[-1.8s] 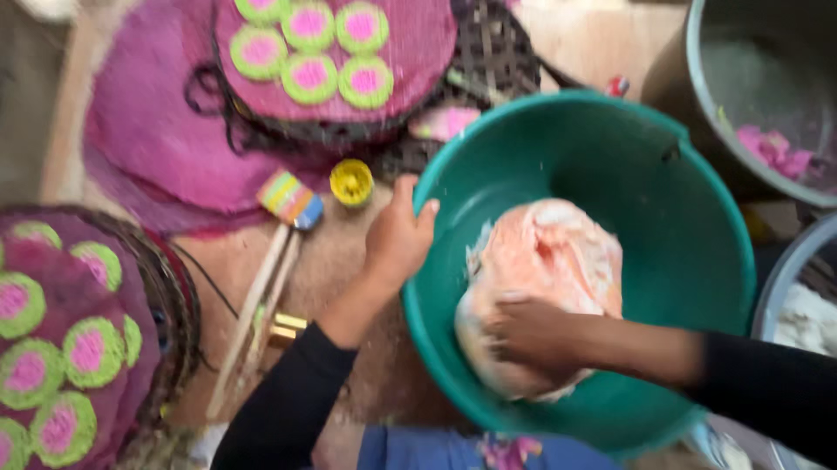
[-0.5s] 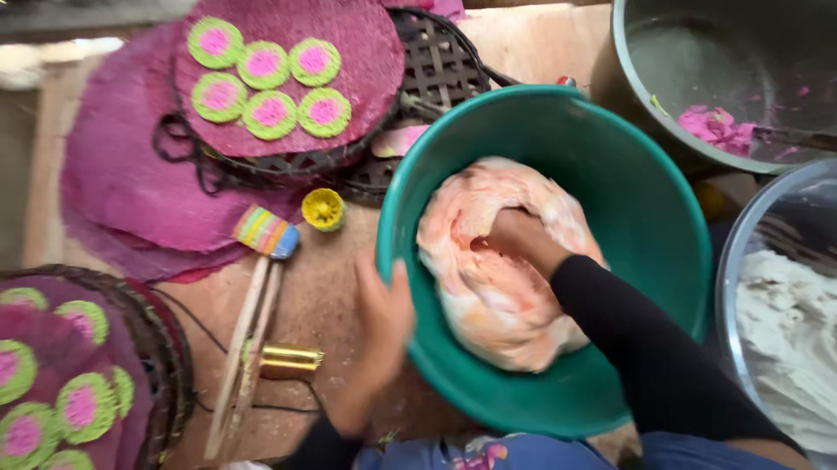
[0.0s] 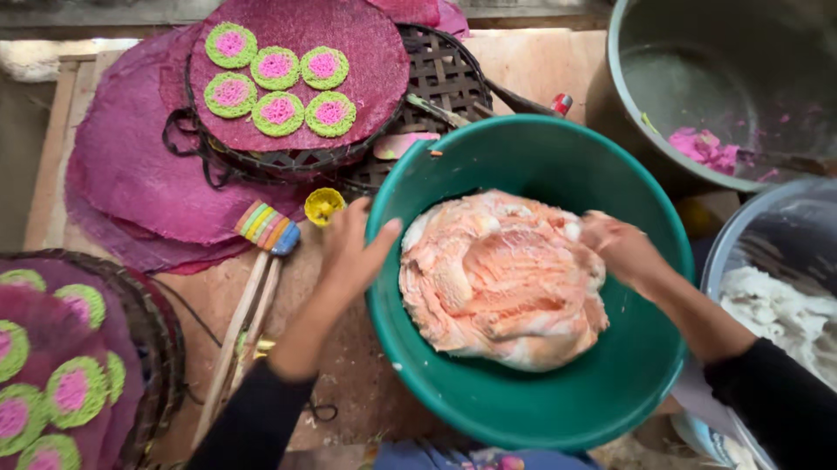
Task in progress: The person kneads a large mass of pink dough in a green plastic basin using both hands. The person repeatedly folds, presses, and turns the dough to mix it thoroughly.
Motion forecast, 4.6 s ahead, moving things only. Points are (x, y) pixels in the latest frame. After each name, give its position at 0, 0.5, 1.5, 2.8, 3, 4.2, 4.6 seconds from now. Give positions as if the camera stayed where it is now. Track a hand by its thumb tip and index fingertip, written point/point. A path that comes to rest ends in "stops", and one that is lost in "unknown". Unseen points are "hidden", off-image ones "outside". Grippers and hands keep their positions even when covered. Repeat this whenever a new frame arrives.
green plastic basin: (530, 282) (538, 277) (535, 281) (539, 262) (535, 278) (530, 288) (532, 261)
large mass of peach-pink dough: (504, 279) (495, 281) (513, 291) (504, 261) (500, 273) (507, 303) (510, 260)
left hand: (393, 230)/(367, 203) (394, 214)/(383, 198) (386, 223)/(378, 212) (349, 280)/(327, 259) (404, 202)/(391, 184) (403, 204)/(396, 191) (409, 294)/(391, 277)
right hand: (591, 248)/(581, 234) (483, 187)/(472, 196) (492, 270)/(497, 270) (553, 296)/(537, 268) (616, 212)/(597, 225) (536, 352)/(523, 314) (493, 240)/(490, 231)

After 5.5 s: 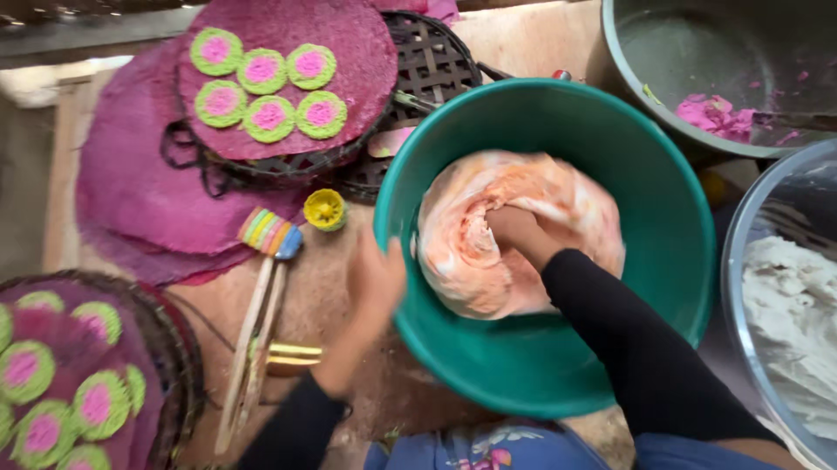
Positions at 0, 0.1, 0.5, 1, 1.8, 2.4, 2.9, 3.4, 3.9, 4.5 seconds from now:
green plastic basin: (544, 248) (551, 237) (539, 288) (546, 274) (540, 288) (535, 283) (542, 271) (549, 287) (555, 279) (543, 283)
large mass of peach-pink dough: (518, 235) (520, 227) (499, 275) (487, 283) (511, 295) (501, 284) (502, 262) (506, 286) (487, 305) (511, 298)
left hand: (399, 242)/(375, 226) (413, 280)/(379, 259) (400, 233)/(373, 205) (386, 219)/(374, 205) (387, 226)/(375, 210) (389, 226)/(379, 210) (392, 226)/(378, 206) (404, 230)/(390, 208) (392, 216)/(377, 196) (394, 219)/(383, 200)
right hand: (475, 238)/(471, 228) (476, 242)/(471, 232) (596, 188)/(575, 203) (450, 194)/(441, 202) (528, 305)/(508, 291) (499, 317)/(499, 314) (442, 248)/(462, 237) (575, 196)/(553, 205) (432, 250)/(425, 243) (532, 305)/(512, 289)

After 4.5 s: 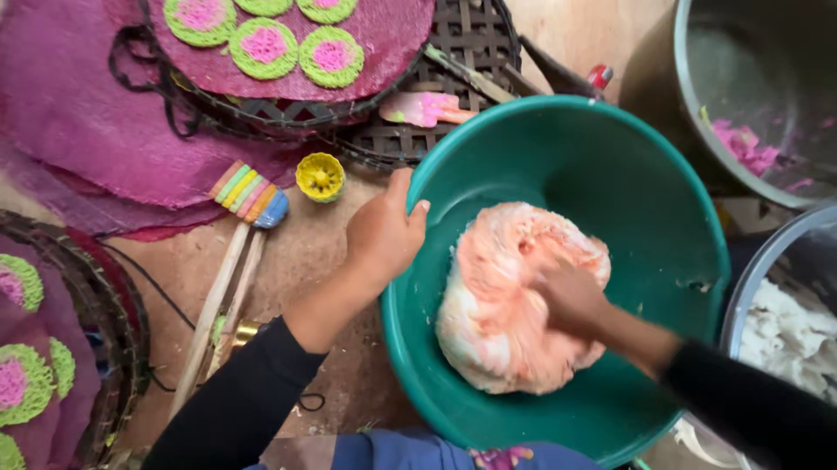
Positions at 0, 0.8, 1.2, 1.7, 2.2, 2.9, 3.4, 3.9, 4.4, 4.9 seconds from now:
green plastic basin: (555, 285) (549, 282) (553, 266) (551, 282) (564, 287) (545, 281) (543, 277) (555, 257) (541, 293) (532, 288)
large mass of peach-pink dough: (521, 298) (507, 282) (501, 261) (500, 281) (499, 311) (506, 299) (503, 293) (517, 263) (520, 289) (501, 292)
left hand: (421, 206)/(410, 182) (421, 208)/(406, 180) (414, 196)/(399, 169) (415, 217)/(404, 191) (413, 206)/(398, 181) (406, 212)/(392, 189) (408, 211)/(396, 189) (412, 268)/(394, 252) (421, 209)/(385, 159) (413, 181)/(402, 163)
right hand: (542, 309)/(523, 288) (462, 336)/(496, 322) (462, 249)/(463, 232) (586, 208)/(554, 210) (416, 226)/(410, 222) (520, 321)/(499, 302) (496, 293)/(493, 279) (464, 234)/(467, 226) (587, 277)/(558, 258) (493, 167)/(477, 181)

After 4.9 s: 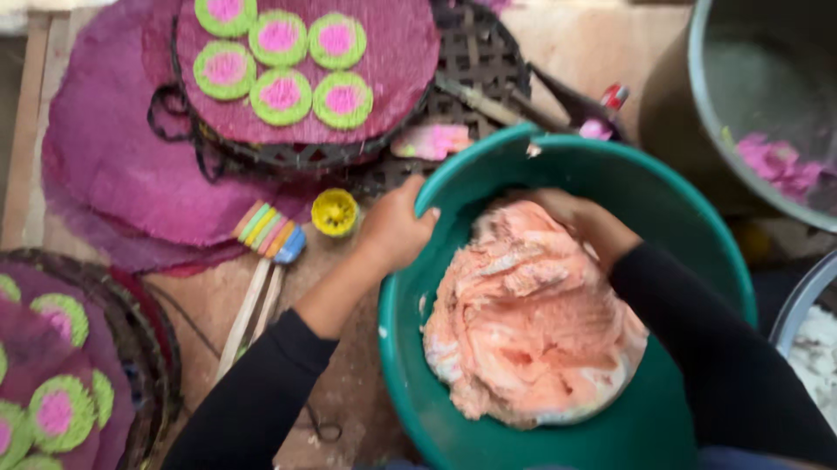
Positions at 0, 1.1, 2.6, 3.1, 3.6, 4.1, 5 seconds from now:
green plastic basin: (566, 313) (579, 262) (573, 291) (575, 283) (570, 285) (571, 273) (579, 292)
large mass of peach-pink dough: (534, 317) (557, 253) (566, 326) (544, 286) (545, 292) (547, 263) (523, 294)
left hand: (436, 210)/(425, 193) (468, 385)/(434, 357) (441, 206)/(437, 179) (444, 204)/(441, 176) (448, 206)/(452, 173) (440, 399)/(427, 381) (421, 206)/(410, 180)
right hand: (520, 189)/(505, 203) (506, 251)/(508, 246) (581, 449)/(555, 393) (512, 269)/(516, 262) (521, 330)/(554, 324) (537, 288)/(533, 271) (479, 195)/(467, 203)

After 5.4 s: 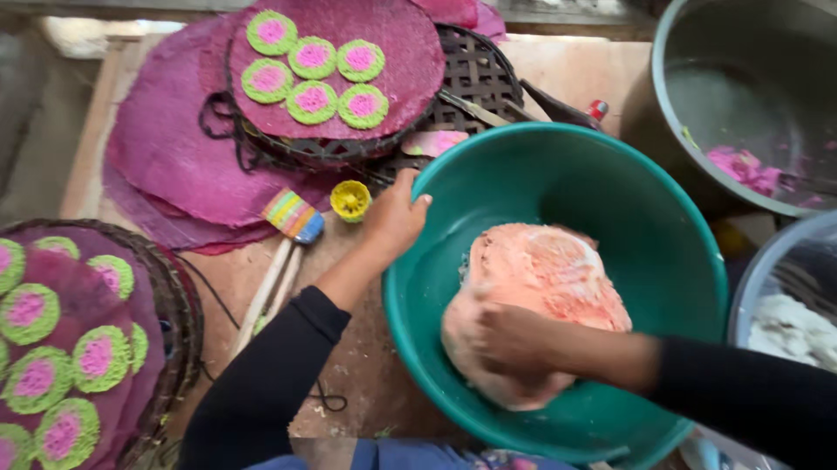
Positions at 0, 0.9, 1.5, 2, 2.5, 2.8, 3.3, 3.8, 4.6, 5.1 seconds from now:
green plastic basin: (555, 298) (549, 282) (562, 274) (565, 277) (563, 286) (559, 277) (561, 269) (564, 262) (563, 273) (560, 290)
large mass of peach-pink dough: (534, 311) (531, 282) (528, 270) (527, 268) (524, 291) (547, 296) (541, 280) (538, 267) (535, 275) (531, 280)
left hand: (428, 197)/(418, 178) (431, 196)/(421, 176) (429, 201)/(418, 175) (424, 197)/(415, 178) (422, 197)/(412, 182) (424, 202)/(416, 186) (430, 202)/(420, 181) (432, 202)/(422, 182) (429, 210)/(420, 189) (407, 319)/(384, 295)
right hand: (519, 345)/(498, 339) (552, 327)/(554, 310) (507, 246)/(508, 235) (521, 167)/(505, 178) (458, 296)/(441, 279) (602, 370)/(572, 341) (525, 239)/(526, 228) (477, 283)/(495, 273) (505, 302)/(513, 293) (536, 314)/(534, 309)

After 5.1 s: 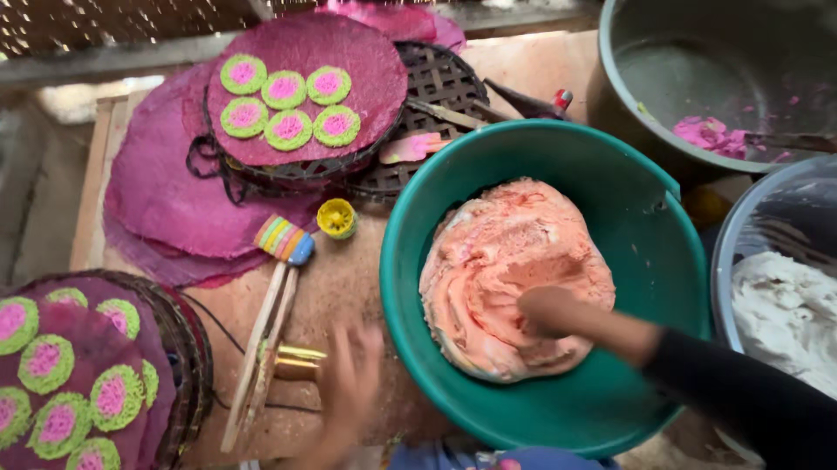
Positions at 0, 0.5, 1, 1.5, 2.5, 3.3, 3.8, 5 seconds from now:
large mass of peach-pink dough: (515, 281) (506, 290) (500, 305) (507, 297) (501, 287) (503, 298) (486, 299) (503, 298)
left hand: (385, 335)/(362, 314) (406, 230)/(395, 211) (396, 231)/(384, 212) (401, 232)/(389, 210) (400, 233)/(392, 211) (399, 214)/(386, 202) (391, 209)/(382, 198) (390, 215)/(380, 204)
right hand: (524, 314)/(522, 309) (528, 184)/(508, 192) (423, 288)/(419, 279) (509, 333)/(489, 309) (435, 290)/(457, 271) (595, 202)/(581, 225) (436, 200)/(430, 217) (473, 279)/(458, 267)

